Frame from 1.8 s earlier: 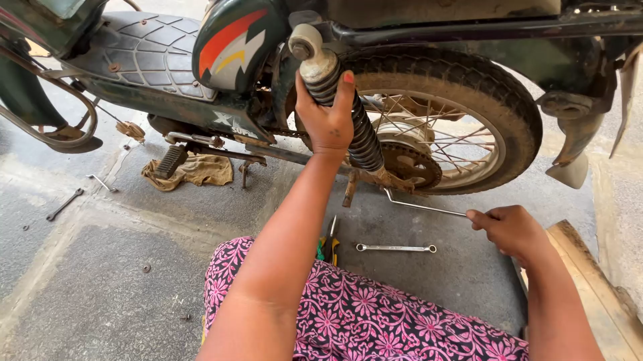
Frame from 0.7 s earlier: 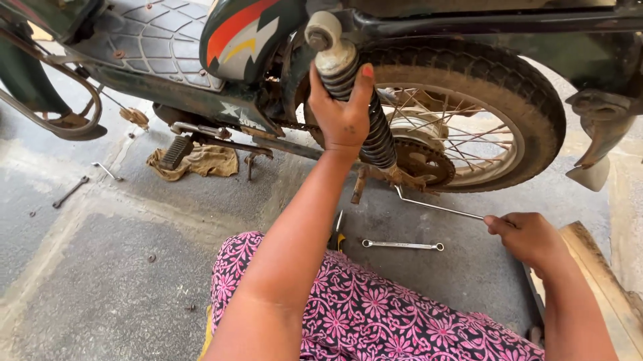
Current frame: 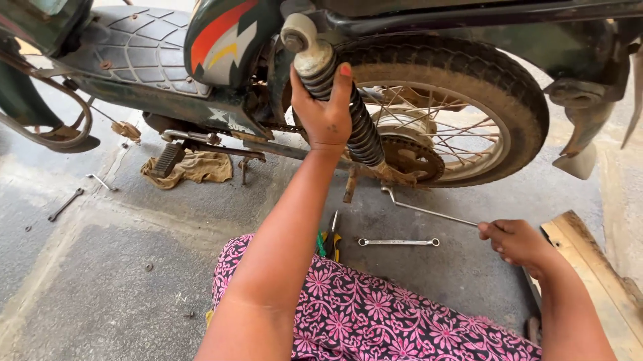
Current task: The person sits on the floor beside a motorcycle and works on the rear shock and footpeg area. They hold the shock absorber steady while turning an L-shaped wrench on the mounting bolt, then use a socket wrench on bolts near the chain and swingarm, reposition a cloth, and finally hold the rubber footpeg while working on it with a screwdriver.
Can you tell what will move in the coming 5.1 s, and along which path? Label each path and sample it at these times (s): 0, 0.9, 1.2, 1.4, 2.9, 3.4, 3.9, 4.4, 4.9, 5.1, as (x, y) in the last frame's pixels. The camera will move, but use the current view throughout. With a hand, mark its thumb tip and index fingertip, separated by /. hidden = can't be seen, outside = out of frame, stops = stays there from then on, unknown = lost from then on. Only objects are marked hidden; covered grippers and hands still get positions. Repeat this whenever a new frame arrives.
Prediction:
long offset ring wrench: (445, 216) (456, 216) (451, 215) (445, 214) (448, 213) (459, 205) (458, 204) (461, 196) (461, 200) (459, 203)
right hand: (480, 228)/(483, 243) (493, 227)/(495, 243) (490, 226)/(491, 242) (482, 225)/(482, 241) (485, 219)/(482, 238) (501, 191)/(480, 205) (583, 204)/(550, 210) (568, 197)/(541, 227) (568, 200)/(539, 232) (566, 204)/(536, 236)

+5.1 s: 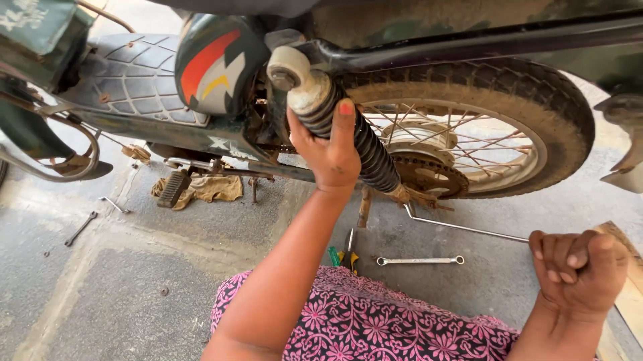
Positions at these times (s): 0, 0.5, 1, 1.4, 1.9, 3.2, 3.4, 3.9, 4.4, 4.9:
long offset ring wrench: (484, 233) (471, 232) (468, 230) (462, 229) (452, 229) (476, 241) (470, 236) (477, 241) (466, 241) (459, 240)
left hand: (344, 103)/(314, 81) (351, 104)/(313, 80) (350, 101)/(317, 76) (336, 103)/(302, 77) (337, 103)/(308, 79) (332, 103)/(299, 77) (332, 104)/(294, 76) (330, 108)/(289, 85) (331, 109)/(292, 83) (339, 108)/(304, 82)
right hand: (612, 241)/(576, 274) (550, 222)/(534, 229) (513, 215)/(520, 243) (503, 215)/(514, 242) (483, 229)/(491, 245) (511, 257)/(516, 270) (506, 253)/(503, 267) (512, 257)/(511, 269) (502, 256)/(503, 260) (494, 254)/(495, 259)

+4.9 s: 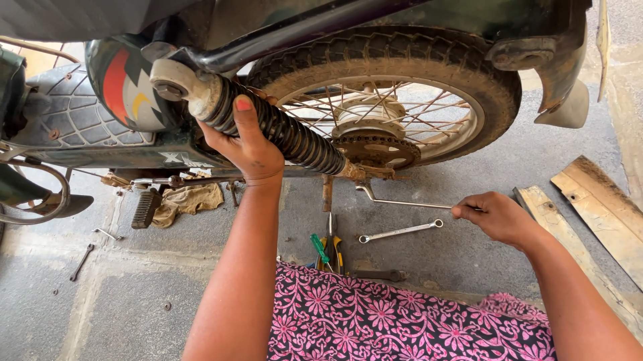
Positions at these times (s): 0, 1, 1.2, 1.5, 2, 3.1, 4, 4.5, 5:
long offset ring wrench: (421, 205) (424, 202) (426, 201) (424, 196) (419, 197) (439, 189) (437, 184) (441, 180) (440, 178)
left hand: (239, 100)/(209, 80) (237, 103)/(205, 84) (237, 105)/(203, 85) (232, 103)/(197, 84) (238, 99)/(209, 80) (244, 90)/(223, 79) (236, 89)/(208, 74) (243, 91)/(219, 76) (242, 91)/(216, 72)
right hand: (454, 211)/(458, 217) (455, 209)/(463, 210) (455, 206)/(464, 207) (445, 201)/(458, 198) (442, 191)/(459, 190) (484, 163)/(501, 179) (560, 169)/(526, 179) (535, 158)/(526, 186) (537, 156)/(526, 192)

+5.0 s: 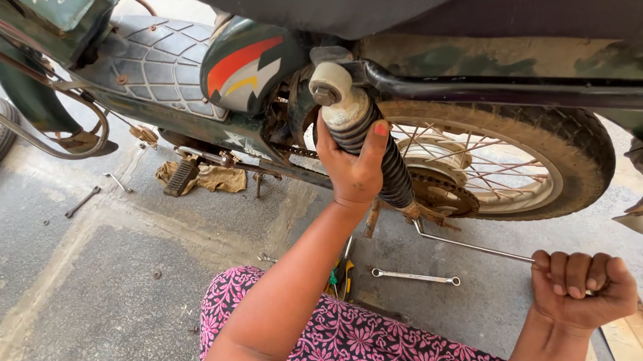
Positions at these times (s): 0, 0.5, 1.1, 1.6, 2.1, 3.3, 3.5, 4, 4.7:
long offset ring wrench: (494, 252) (495, 258) (488, 258) (483, 255) (483, 251) (469, 276) (482, 275) (472, 259) (469, 256)
left hand: (382, 124)/(349, 93) (378, 123)/(347, 92) (368, 118)/(344, 97) (370, 122)/(344, 99) (370, 128)/(344, 102) (367, 126)/(340, 100) stops
right hand: (610, 266)/(588, 297) (618, 275)/(592, 304) (604, 269)/(585, 300) (642, 282)/(596, 292) (626, 286)/(591, 284) (504, 285)/(518, 283) (514, 281)/(530, 282) (513, 273)/(524, 277) (506, 269)/(515, 284)

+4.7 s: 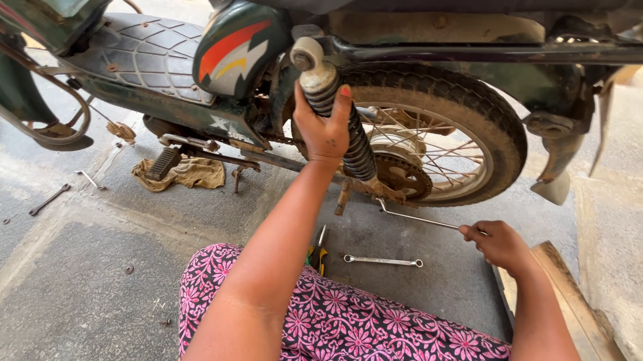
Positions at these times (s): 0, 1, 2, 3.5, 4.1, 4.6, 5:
long offset ring wrench: (432, 222) (447, 212) (430, 222) (443, 213) (441, 213) (430, 224) (430, 225)
right hand: (461, 228)/(469, 243) (565, 189)/(525, 216) (456, 227)/(462, 238) (564, 209)/(534, 226) (555, 202)/(531, 224) (453, 238)/(461, 243) (455, 235)/(460, 232)

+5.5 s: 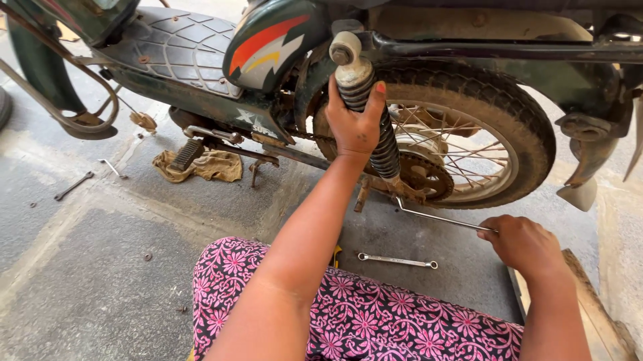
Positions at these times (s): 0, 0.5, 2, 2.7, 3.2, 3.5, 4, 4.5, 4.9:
long offset ring wrench: (452, 222) (453, 221) (452, 220) (451, 221) (443, 240) (461, 233) (487, 225) (490, 228) (488, 242)
left hand: (381, 84)/(356, 66) (380, 83)/(356, 65) (380, 82)/(352, 64) (383, 84)/(359, 67) (386, 82)/(361, 66) (385, 84)/(359, 63) (382, 81)/(355, 64) (380, 82)/(343, 59) (385, 81)/(358, 59)
right hand: (481, 233)/(484, 231) (478, 231)/(484, 231) (481, 227)/(488, 227) (476, 231)/(489, 237) (469, 247)/(483, 251) (487, 241)/(501, 249) (523, 243)/(534, 251) (517, 245)/(532, 255) (519, 257)/(534, 267)

